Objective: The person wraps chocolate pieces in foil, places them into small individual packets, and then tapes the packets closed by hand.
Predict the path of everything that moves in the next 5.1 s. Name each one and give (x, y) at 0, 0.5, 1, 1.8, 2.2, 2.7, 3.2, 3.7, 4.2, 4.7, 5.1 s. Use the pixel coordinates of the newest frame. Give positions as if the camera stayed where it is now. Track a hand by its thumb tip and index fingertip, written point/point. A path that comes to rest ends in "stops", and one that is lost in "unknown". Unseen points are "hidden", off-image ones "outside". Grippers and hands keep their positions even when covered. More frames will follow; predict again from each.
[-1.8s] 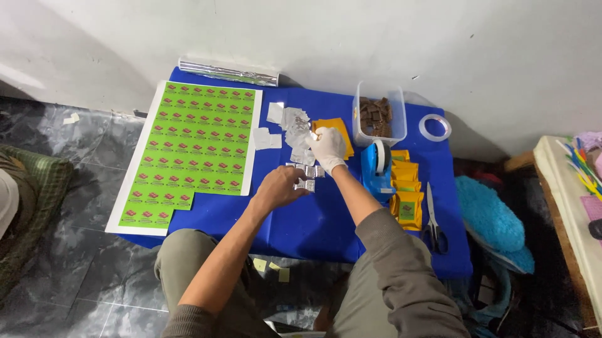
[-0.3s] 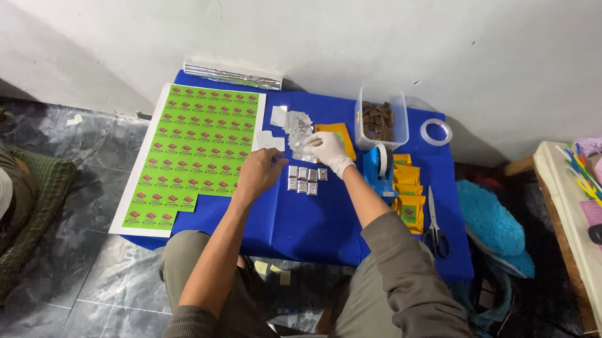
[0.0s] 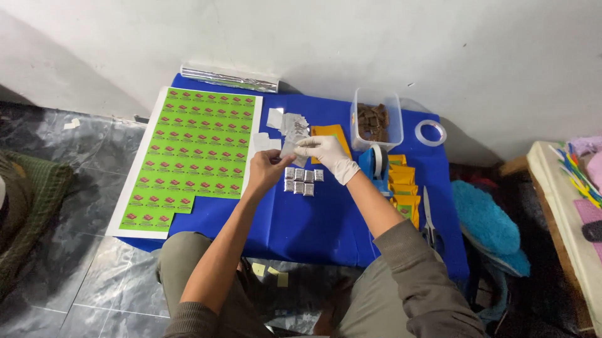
silver foil square: (290, 150) (299, 157) (300, 159) (306, 160) (307, 162) (306, 162) (301, 154) stops
brown chocolate piece: hidden hidden hidden hidden hidden (369, 123) (304, 156) (303, 158) hidden hidden hidden
left hand: (292, 158)/(285, 159) (298, 154)/(294, 159) (299, 155)/(295, 163) (305, 163)/(297, 152) (308, 165)/(300, 153) (302, 161)/(300, 155) (298, 153)/(300, 150) (307, 156)/(301, 151) (308, 158)/(300, 153) (306, 155)/(300, 153) (307, 160)/(300, 154)
right hand: (293, 150)/(296, 143) (306, 169)/(308, 160) (375, 125)/(370, 126) (360, 128)/(359, 129) (358, 127)/(359, 126) (370, 122)/(374, 119) (307, 158)/(308, 150) (309, 156)/(312, 153) (307, 157)/(313, 138) (304, 153)/(309, 144) (304, 155)/(308, 146)

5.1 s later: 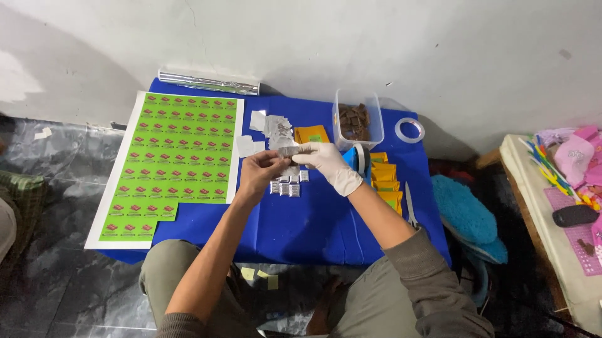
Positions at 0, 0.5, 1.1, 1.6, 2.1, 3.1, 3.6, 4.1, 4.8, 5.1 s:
right hand: (288, 157)/(292, 148) (291, 158)/(292, 151) (293, 159)/(294, 151) (293, 148)/(296, 148) (292, 149)/(296, 154) (293, 145)/(298, 147) (291, 152)/(296, 155) (288, 158)/(296, 152) stops

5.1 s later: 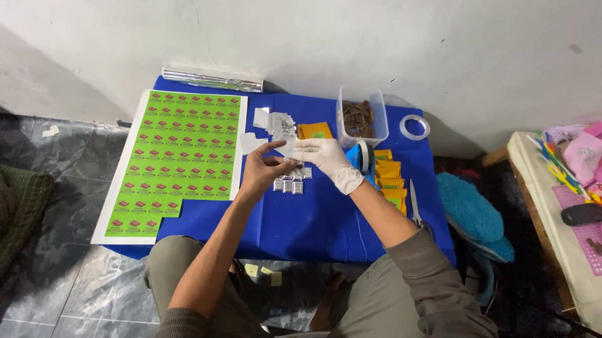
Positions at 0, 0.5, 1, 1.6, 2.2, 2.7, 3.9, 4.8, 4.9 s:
left hand: (298, 165)/(288, 144) (298, 170)/(283, 141) (298, 171)/(279, 139) (296, 167)/(280, 139) (294, 160)/(289, 153) (289, 156)/(284, 150) (298, 162)/(293, 153) (295, 158)/(291, 152) (294, 156)/(290, 150)
right hand: (289, 156)/(293, 144) (288, 159)/(291, 142) (288, 158)/(291, 143) (292, 157)/(295, 143) (292, 156)/(294, 144) (301, 171)/(291, 151) (294, 156)/(299, 151) stops

